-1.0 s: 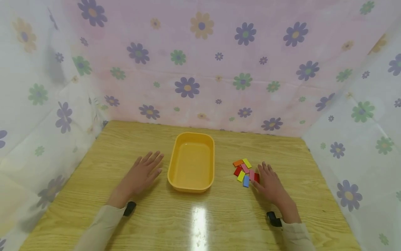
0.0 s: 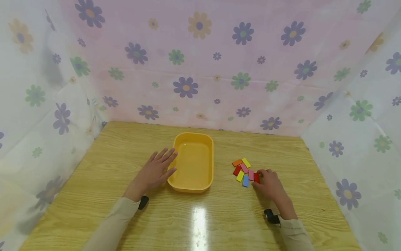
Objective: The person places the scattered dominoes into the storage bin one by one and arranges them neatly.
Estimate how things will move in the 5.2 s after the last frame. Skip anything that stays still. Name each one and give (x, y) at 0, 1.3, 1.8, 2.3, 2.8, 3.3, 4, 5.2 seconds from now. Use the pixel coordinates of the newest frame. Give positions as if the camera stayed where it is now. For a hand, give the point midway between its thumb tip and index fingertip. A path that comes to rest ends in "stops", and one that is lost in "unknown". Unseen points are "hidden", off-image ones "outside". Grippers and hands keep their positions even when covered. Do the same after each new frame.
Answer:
red domino: (256, 178) (258, 175) (258, 174) (258, 173) (254, 171) (254, 169) (246, 169) (230, 166)
right hand: (251, 179) (253, 177) (253, 176) (253, 173) (250, 170) (249, 169) (245, 167) (231, 164)

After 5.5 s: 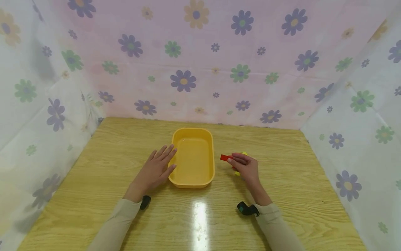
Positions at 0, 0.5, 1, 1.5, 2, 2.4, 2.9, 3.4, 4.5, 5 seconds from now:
red domino: (226, 158) (219, 153) (213, 150) (207, 144) (201, 139) (198, 135) (193, 134) (187, 136) (185, 142) (185, 143)
right hand: (226, 157) (220, 152) (214, 147) (208, 141) (202, 135) (199, 133) (194, 132) (187, 133) (184, 140) (185, 140)

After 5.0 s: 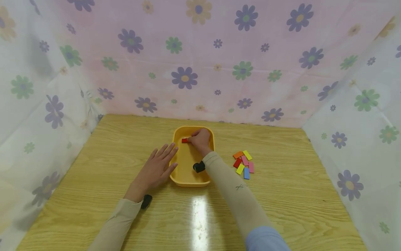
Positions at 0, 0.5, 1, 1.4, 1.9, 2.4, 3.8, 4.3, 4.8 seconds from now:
right hand: (186, 138) (185, 138) (185, 138) (186, 139) (186, 139) (190, 126) (247, 143) (250, 159) (248, 166)

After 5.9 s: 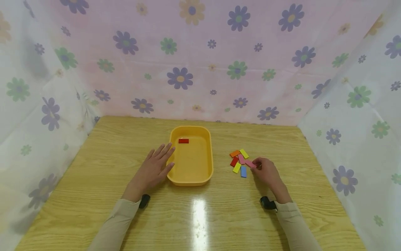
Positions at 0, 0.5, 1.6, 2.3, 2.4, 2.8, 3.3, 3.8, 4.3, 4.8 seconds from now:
pink domino: (251, 164) (252, 167) (239, 173) (231, 172) (231, 172) (225, 172) (219, 169) (212, 162) (203, 152) (198, 145)
right hand: (248, 167) (249, 169) (237, 174) (231, 170) (231, 171) (227, 169) (220, 166) (214, 159) (205, 150) (200, 142)

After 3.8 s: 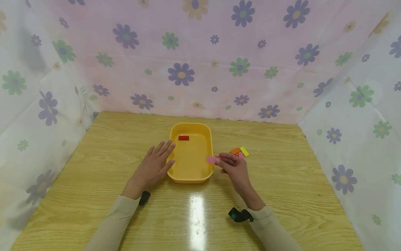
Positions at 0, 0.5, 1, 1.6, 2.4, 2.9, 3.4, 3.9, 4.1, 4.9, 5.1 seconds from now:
pink domino: (212, 160) (204, 150) (199, 143) (194, 134) (187, 131) (184, 137) (184, 143) stops
right hand: (214, 157) (206, 148) (201, 140) (195, 131) (187, 128) (184, 134) (183, 140) stops

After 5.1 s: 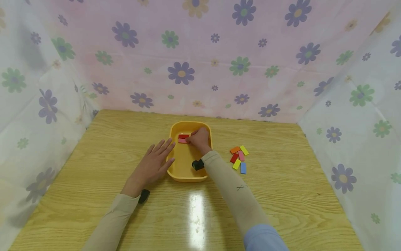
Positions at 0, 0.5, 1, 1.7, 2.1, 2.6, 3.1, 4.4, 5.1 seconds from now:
right hand: (185, 138) (185, 138) (185, 138) (186, 122) (195, 115) (206, 124) (223, 135) (240, 168) (240, 170)

